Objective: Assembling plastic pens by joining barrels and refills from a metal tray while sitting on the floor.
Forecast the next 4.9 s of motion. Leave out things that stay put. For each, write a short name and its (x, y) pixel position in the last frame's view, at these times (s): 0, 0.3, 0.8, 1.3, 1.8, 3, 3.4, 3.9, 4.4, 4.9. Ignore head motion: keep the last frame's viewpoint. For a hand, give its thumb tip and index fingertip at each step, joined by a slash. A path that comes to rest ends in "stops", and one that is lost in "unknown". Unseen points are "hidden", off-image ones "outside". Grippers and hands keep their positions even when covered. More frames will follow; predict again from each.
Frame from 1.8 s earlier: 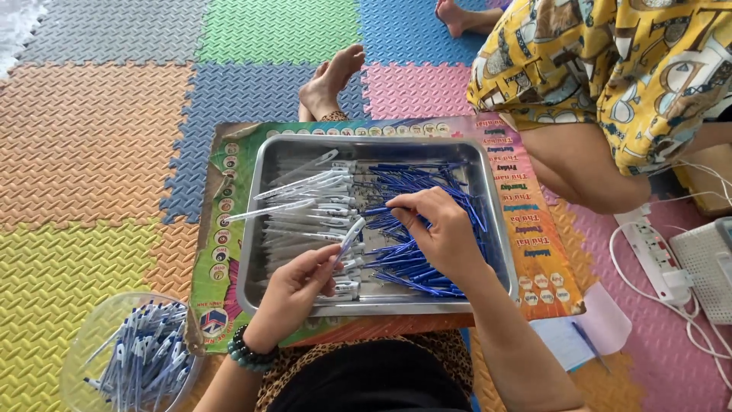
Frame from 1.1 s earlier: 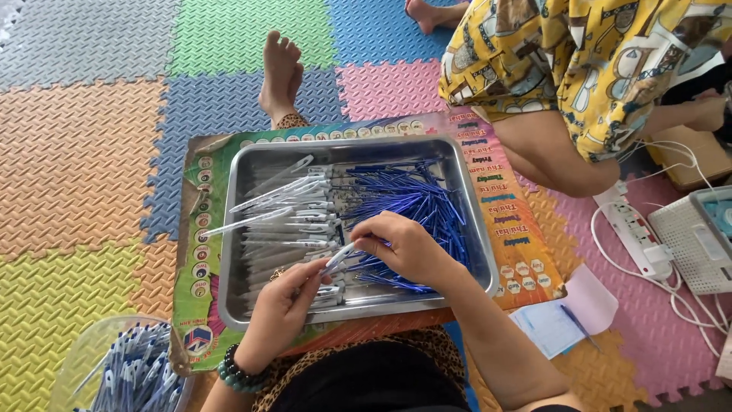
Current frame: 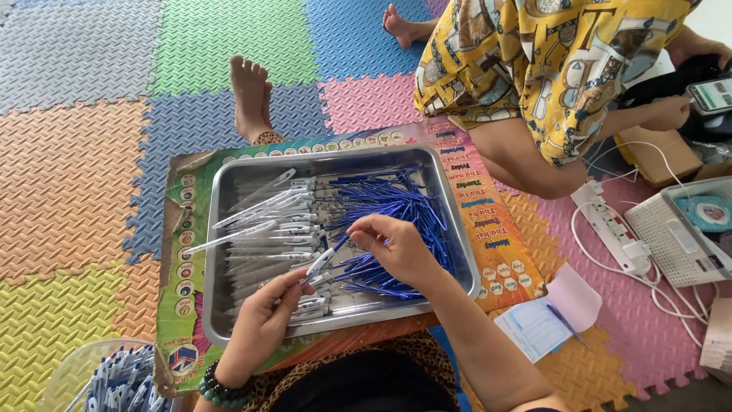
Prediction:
clear pen barrel with white clip: (319, 264) (314, 263) (317, 264) (331, 257) (336, 251) (342, 251) (343, 252) (95, 354) hidden hidden
short blue pen plunger: (341, 241) (335, 240) (338, 243) (349, 239) (353, 227) hidden hidden hidden hidden hidden
left hand: (299, 294)/(308, 272) (297, 291)/(305, 269) (296, 291)/(307, 270) (313, 288)/(327, 258) (322, 282)/(331, 258) (328, 275)/(336, 259) (329, 285)/(338, 262) (88, 370)/(86, 368) (196, 255)/(178, 223) (203, 265)/(198, 251)
right hand: (352, 241)/(348, 233) (395, 197)/(393, 185) (499, 158)/(467, 201) (352, 239)/(347, 229) (359, 230)/(351, 217) (355, 223)/(359, 247) (354, 230)/(367, 250) (354, 245)/(354, 244) (354, 249)/(355, 246) (368, 233)/(363, 205)

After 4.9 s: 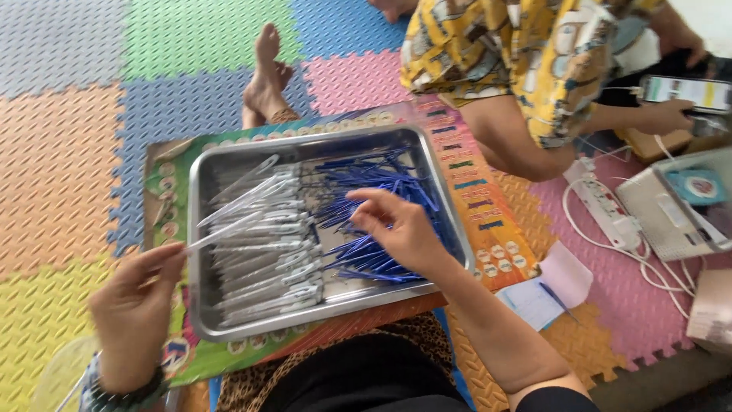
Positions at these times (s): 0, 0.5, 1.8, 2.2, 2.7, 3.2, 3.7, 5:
clear pen barrel with white clip: (226, 231) (282, 247) (300, 243) (311, 252) (313, 254) (299, 248) (306, 248) (307, 260)
thin blue pen refill: hidden hidden hidden (351, 196) (309, 260) (296, 257) (301, 257) (303, 270)
left hand: (183, 265)/(177, 250) (246, 274)/(247, 257) (291, 275)/(297, 248) (297, 278)/(305, 253) (298, 281)/(306, 255) (291, 275)/(297, 252) (295, 276)/(299, 249) (296, 291)/(303, 260)
right hand: (355, 224)/(349, 194) (332, 227)/(336, 213) (353, 251)/(353, 248) (362, 181)/(364, 158) (338, 228)/(320, 200) (402, 234)/(402, 232) (404, 247)/(401, 240) (429, 204)/(422, 208)

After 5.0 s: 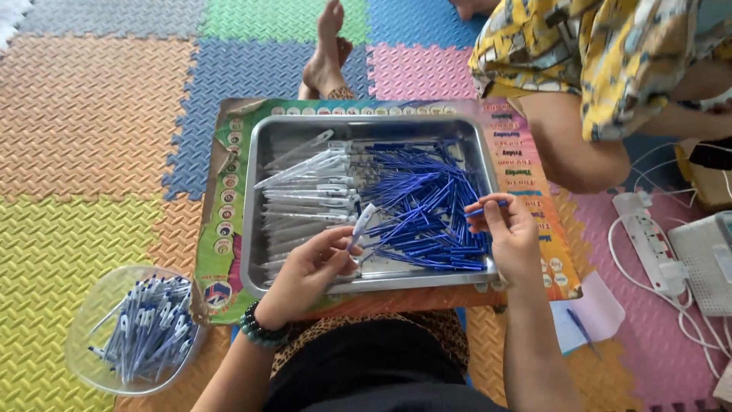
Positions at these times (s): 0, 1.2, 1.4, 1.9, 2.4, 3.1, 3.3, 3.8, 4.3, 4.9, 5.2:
clear pen barrel with white clip: (296, 169) (296, 169) (296, 169) (296, 169) (296, 169) (296, 169) (296, 169) (310, 163) (386, 215) (374, 219) (356, 209)
short blue pen plunger: (485, 208) (396, 196) (390, 202) hidden hidden hidden hidden hidden hidden hidden hidden
left hand: (346, 253)/(357, 226) (346, 254)/(359, 228) (346, 254)/(358, 228) (345, 254)/(354, 232) (342, 256)/(353, 236) (140, 303)/(126, 295) (177, 207)/(173, 188) (278, 181)/(287, 164) (357, 250)/(369, 225) (352, 250)/(363, 227) (342, 242)/(347, 218)
right hand: (491, 200)/(482, 202) (397, 199)/(403, 178) (399, 200)/(399, 189) (390, 204)/(387, 204) (389, 209)/(385, 204) (394, 215)/(392, 217) (395, 220)/(398, 217) (420, 222)/(412, 207) (420, 196)/(427, 188) (434, 196)/(429, 191) (428, 224)/(430, 224)

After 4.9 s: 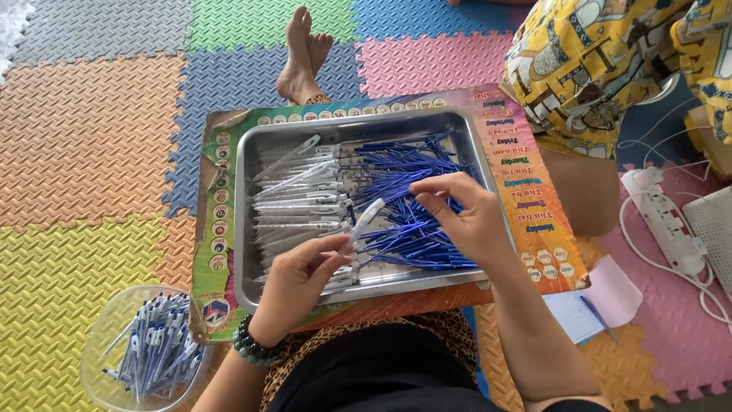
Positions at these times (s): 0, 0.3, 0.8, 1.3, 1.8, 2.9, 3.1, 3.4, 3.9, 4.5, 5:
clear pen barrel with white clip: (361, 223) (341, 215) (344, 218) (345, 218) (356, 225) (342, 212) (344, 210) (340, 217) (341, 218) (353, 229) (349, 229)
thin blue pen refill: hidden hidden (407, 181) (406, 188) (391, 180) (338, 220) (340, 218) (337, 224) (339, 223) (348, 234) hidden
short blue pen plunger: hidden hidden hidden hidden hidden hidden (432, 195) (426, 202) (432, 205) (395, 205) (650, 107)
left hand: (340, 257)/(349, 233) (330, 249)/(334, 225) (328, 247)/(332, 225) (330, 250)/(334, 226) (337, 256)/(341, 233) (328, 253)/(331, 221) (329, 253)/(334, 225) (327, 253)/(332, 226) (329, 258)/(334, 228) (335, 250)/(341, 232) (331, 258)/(337, 232)
right hand: (418, 195)/(412, 190) (421, 222)/(423, 222) (449, 175)/(446, 175) (448, 179)/(444, 180) (415, 155)/(410, 152) (442, 210)/(441, 201) (445, 208)/(440, 196) (439, 211)/(434, 206) (444, 204)/(442, 197) (412, 210)/(413, 199) (664, 118)/(683, 96)

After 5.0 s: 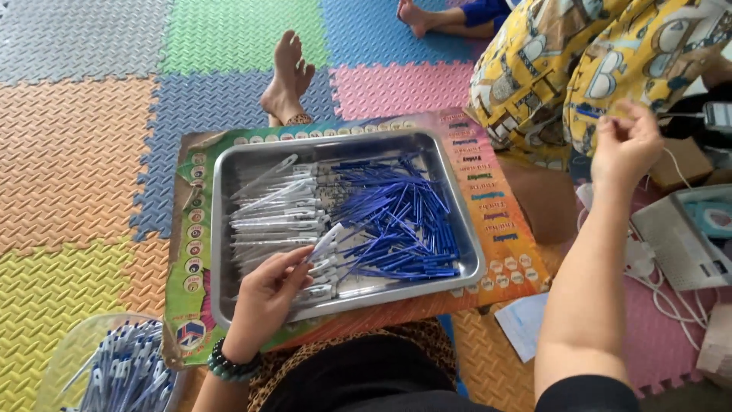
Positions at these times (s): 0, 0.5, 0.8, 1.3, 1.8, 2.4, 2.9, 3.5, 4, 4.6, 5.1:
clear pen barrel with white clip: (323, 244) (326, 241) (327, 243) (326, 244) (330, 244) (329, 239) (334, 237) (328, 237) (333, 239) (335, 205) (338, 211)
short blue pen plunger: (592, 113) (447, 166) (364, 212) (356, 220) (357, 223) (351, 222) hidden hidden hidden hidden hidden
left hand: (307, 273)/(312, 247) (308, 271)/(313, 248) (307, 267)/(314, 248) (305, 267)/(314, 249) (306, 268)/(315, 249) (306, 262)/(315, 245) (308, 258)/(316, 246) (303, 259)/(312, 247) (305, 257)/(317, 244) (299, 225)/(312, 210) (300, 229)/(312, 214)
right hand: (605, 123)/(619, 103) (454, 172)/(455, 150) (377, 209)/(378, 199) (366, 219)/(368, 208) (366, 222)/(362, 210) (353, 226)/(351, 216) (357, 230)/(357, 227) (350, 225)/(348, 225) (357, 220)/(368, 244) (373, 186)/(369, 213) (377, 198)/(366, 204)

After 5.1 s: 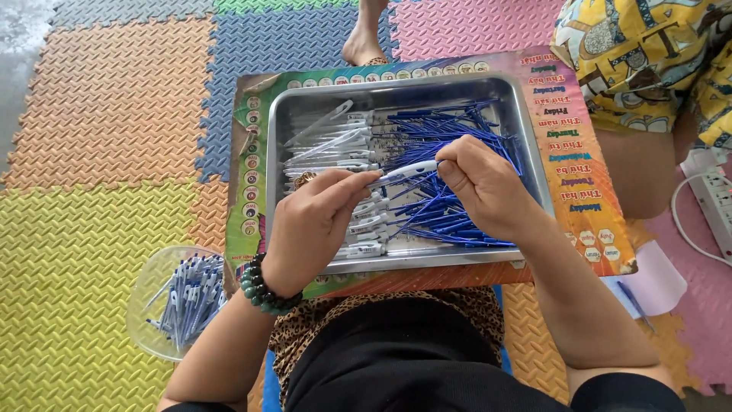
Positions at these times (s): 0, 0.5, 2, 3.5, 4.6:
clear pen barrel with white clip: (403, 173) (236, 180) hidden hidden hidden
left hand: (363, 188)/(376, 173) (216, 214)/(225, 187) (337, 230)/(341, 220) (361, 217)/(369, 195) (365, 220)/(379, 202)
right hand: (446, 161)/(431, 168) (464, 146)/(470, 138) (434, 189)/(432, 179) (466, 217)/(461, 214) (428, 174)/(406, 176)

